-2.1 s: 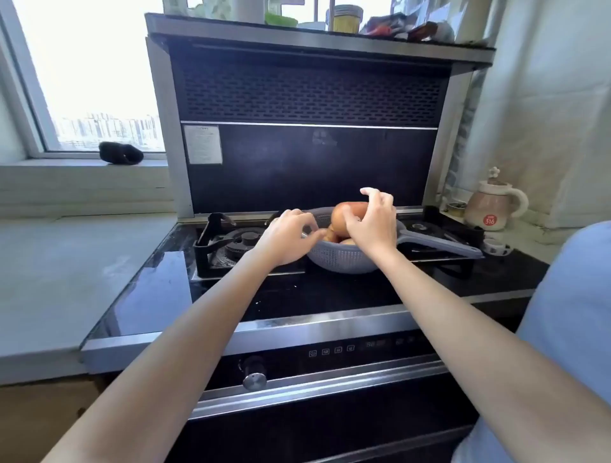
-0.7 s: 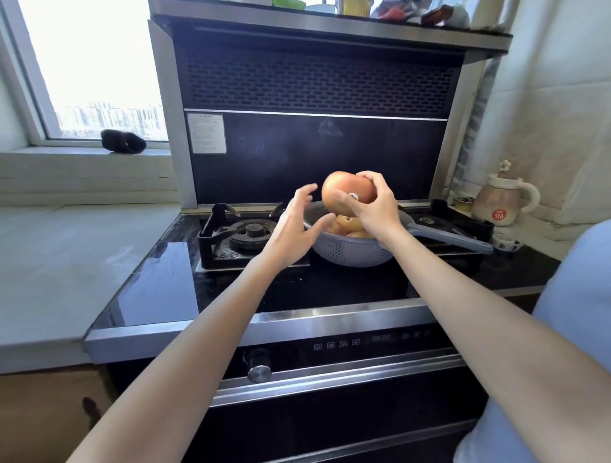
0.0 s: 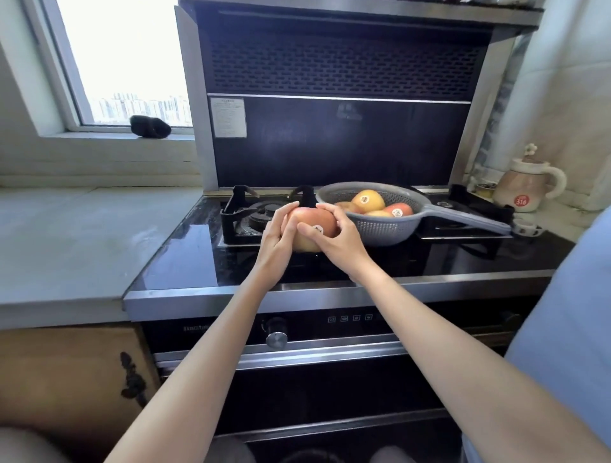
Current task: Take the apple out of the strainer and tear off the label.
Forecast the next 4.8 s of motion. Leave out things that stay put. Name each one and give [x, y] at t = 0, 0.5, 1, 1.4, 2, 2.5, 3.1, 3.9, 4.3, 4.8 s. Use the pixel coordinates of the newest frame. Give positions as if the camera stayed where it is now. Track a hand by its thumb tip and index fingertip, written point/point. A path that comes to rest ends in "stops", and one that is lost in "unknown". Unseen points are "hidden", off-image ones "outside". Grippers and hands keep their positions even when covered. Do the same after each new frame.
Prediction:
round white and yellow sticker: [318, 229] [318, 233] [311, 229] [310, 230] [310, 230] [310, 230] [309, 233] [311, 234] [293, 227] [278, 247]
left hand: [295, 214]/[302, 203] [297, 219]/[303, 210] [313, 231]/[313, 219] [311, 237]/[312, 220] [311, 240]/[313, 227] [307, 231]/[312, 223] [306, 233]/[310, 229] [305, 236]/[308, 234] [289, 226]/[292, 225] [278, 246]/[278, 245]
right hand: [300, 223]/[313, 204] [324, 215]/[317, 214] [322, 215]/[315, 214] [321, 214]/[314, 215] [321, 215]/[313, 216] [320, 215]/[312, 217] [317, 215]/[312, 215] [325, 213]/[317, 214] stops

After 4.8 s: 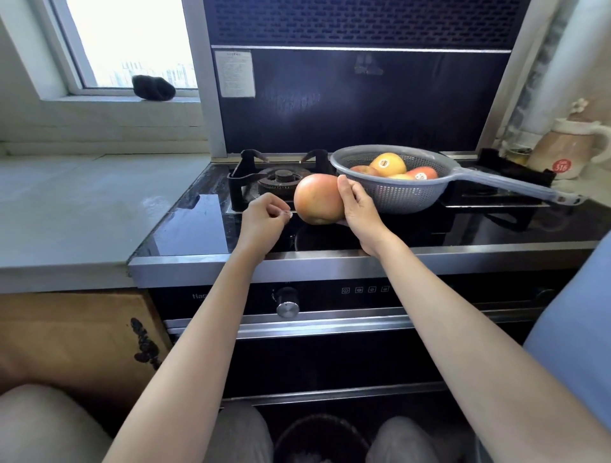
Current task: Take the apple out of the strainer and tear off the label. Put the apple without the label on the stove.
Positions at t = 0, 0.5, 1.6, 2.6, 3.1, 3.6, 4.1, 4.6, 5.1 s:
large red-orange apple: [319, 199] [319, 199] [319, 198] [230, 116] [215, 146] [221, 157] stops
round white and yellow sticker: [289, 214] [296, 225] hidden [293, 229] stops
left hand: [289, 213]/[289, 212] [295, 224]/[299, 224] [329, 201]/[304, 179] [257, 131]/[221, 101] [231, 160]/[206, 136] [237, 172]/[212, 150] [238, 128]/[234, 125] [346, 165]/[344, 167] [369, 179]/[350, 172]
right hand: [339, 176]/[330, 180] [339, 176]/[331, 179] [337, 177]/[333, 181] [248, 109]/[255, 114] [244, 125]/[243, 128] [257, 130]/[257, 128] [285, 133]/[284, 133] [354, 138]/[353, 141] [357, 169]/[391, 170]

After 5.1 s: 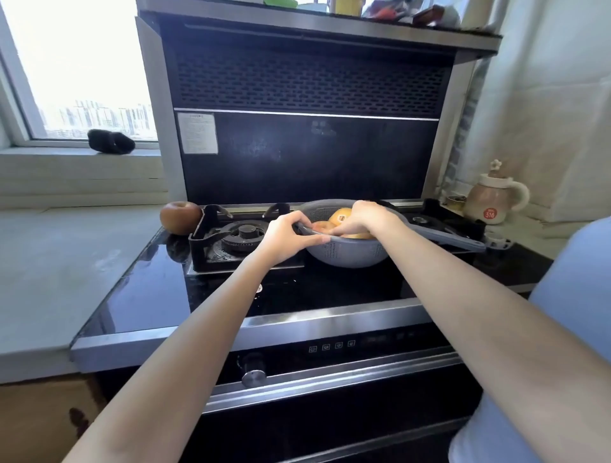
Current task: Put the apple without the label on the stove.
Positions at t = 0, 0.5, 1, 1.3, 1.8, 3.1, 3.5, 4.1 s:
yellowish apple: [357, 234] [335, 216] [310, 196] [291, 232] [290, 256] [293, 268] stops
round white printed sticker: hidden hidden hidden hidden [310, 257] [293, 258] stops
left hand: [328, 238]/[311, 232] [328, 240]/[311, 231] [321, 223]/[293, 188] [308, 243]/[283, 214] [291, 251]/[282, 235] [293, 260]/[291, 249] [292, 261]/[288, 253] [287, 258]/[284, 255]
right hand: [317, 229]/[348, 228] [323, 230]/[360, 224] [307, 179]/[313, 193] [287, 218]/[296, 220] [313, 239]/[299, 253] [301, 249]/[295, 251] stops

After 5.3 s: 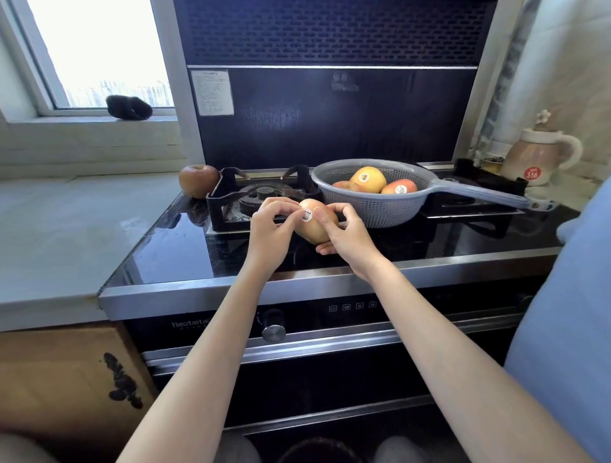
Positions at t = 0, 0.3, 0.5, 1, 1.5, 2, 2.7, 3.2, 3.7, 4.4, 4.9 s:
yellowish apple: [314, 221] [315, 221] [315, 221] [314, 220] [315, 220] [318, 220] [316, 220] [315, 220] [296, 212] [181, 157] [193, 190]
round white printed sticker: [306, 215] [307, 213] [308, 214] [307, 214] [305, 210] [275, 214] hidden hidden hidden [259, 249] [259, 249]
left hand: [302, 213]/[303, 213] [292, 207]/[295, 204] [305, 214]/[306, 207] [303, 214]/[305, 210] [299, 212]/[302, 210] [274, 209]/[276, 214] [262, 248]/[260, 247] [308, 227]/[293, 205] [312, 229]/[289, 190] [207, 170]/[167, 143] [208, 200]/[178, 181]
right hand: [316, 207]/[322, 209] [317, 207]/[323, 209] [317, 206]/[323, 209] [317, 206]/[322, 209] [323, 203]/[324, 210] [323, 202]/[325, 211] [322, 203]/[325, 211] [323, 203]/[325, 210] [293, 210]/[308, 193] [205, 151]/[211, 147] [237, 159]/[233, 156]

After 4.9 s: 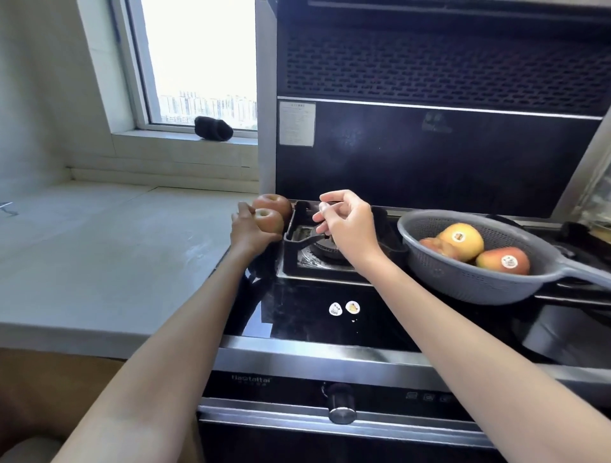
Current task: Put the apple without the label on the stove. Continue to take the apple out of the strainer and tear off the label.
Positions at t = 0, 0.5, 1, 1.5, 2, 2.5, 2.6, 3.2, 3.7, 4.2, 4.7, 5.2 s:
red apple: [437, 248] [437, 248] [437, 248] [437, 248] [439, 243] [442, 238] [444, 232] [431, 216] [407, 273] [409, 295] stops
round blue and white sticker: hidden hidden hidden hidden hidden [433, 246] [440, 238] [435, 219] [408, 278] [413, 291] [409, 285] [408, 287]
left hand: [280, 235]/[253, 212] [269, 238]/[252, 212] [329, 195]/[332, 187] [424, 237]/[421, 239] [424, 237]/[418, 245] [422, 237]/[420, 243] [422, 235]/[420, 235] [438, 216]/[413, 195] [414, 271]/[393, 248] [409, 287]/[397, 272] [402, 281]/[407, 273] [408, 288]/[417, 276]
right hand: [325, 205]/[322, 202] [341, 210]/[336, 206] [401, 208]/[396, 204] [447, 220]/[446, 220] [418, 240]/[440, 248] [420, 220]/[436, 233] [429, 209]/[439, 222] [427, 181]/[426, 205] [422, 248]/[410, 246] [422, 264]/[409, 279] [422, 268]/[404, 273] [418, 279]/[404, 273]

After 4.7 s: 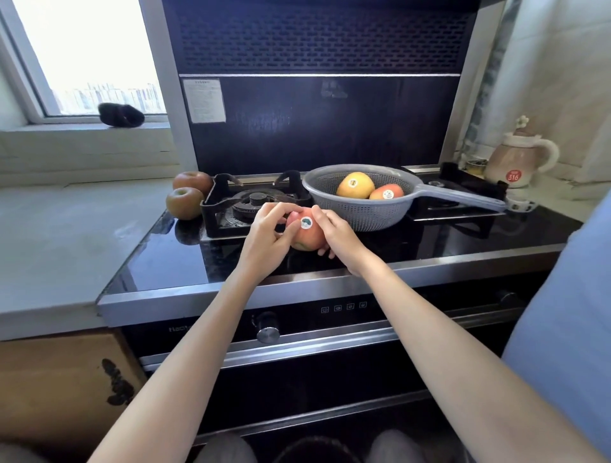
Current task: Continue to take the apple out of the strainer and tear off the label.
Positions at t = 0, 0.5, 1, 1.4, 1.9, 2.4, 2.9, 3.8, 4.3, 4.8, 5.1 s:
round blue and white sticker: [306, 222] [305, 224] [305, 224] [304, 224] [303, 223] [304, 223] [303, 225] [273, 241] [281, 256] stops
left hand: [299, 219]/[302, 212] [303, 223]/[309, 213] [304, 225]/[309, 216] [303, 224]/[306, 218] [303, 224]/[309, 216] [300, 223]/[299, 210] [294, 221]/[300, 222] [267, 233]/[276, 241] [285, 253]/[283, 253] [286, 232]/[276, 213] [306, 239]/[292, 208]

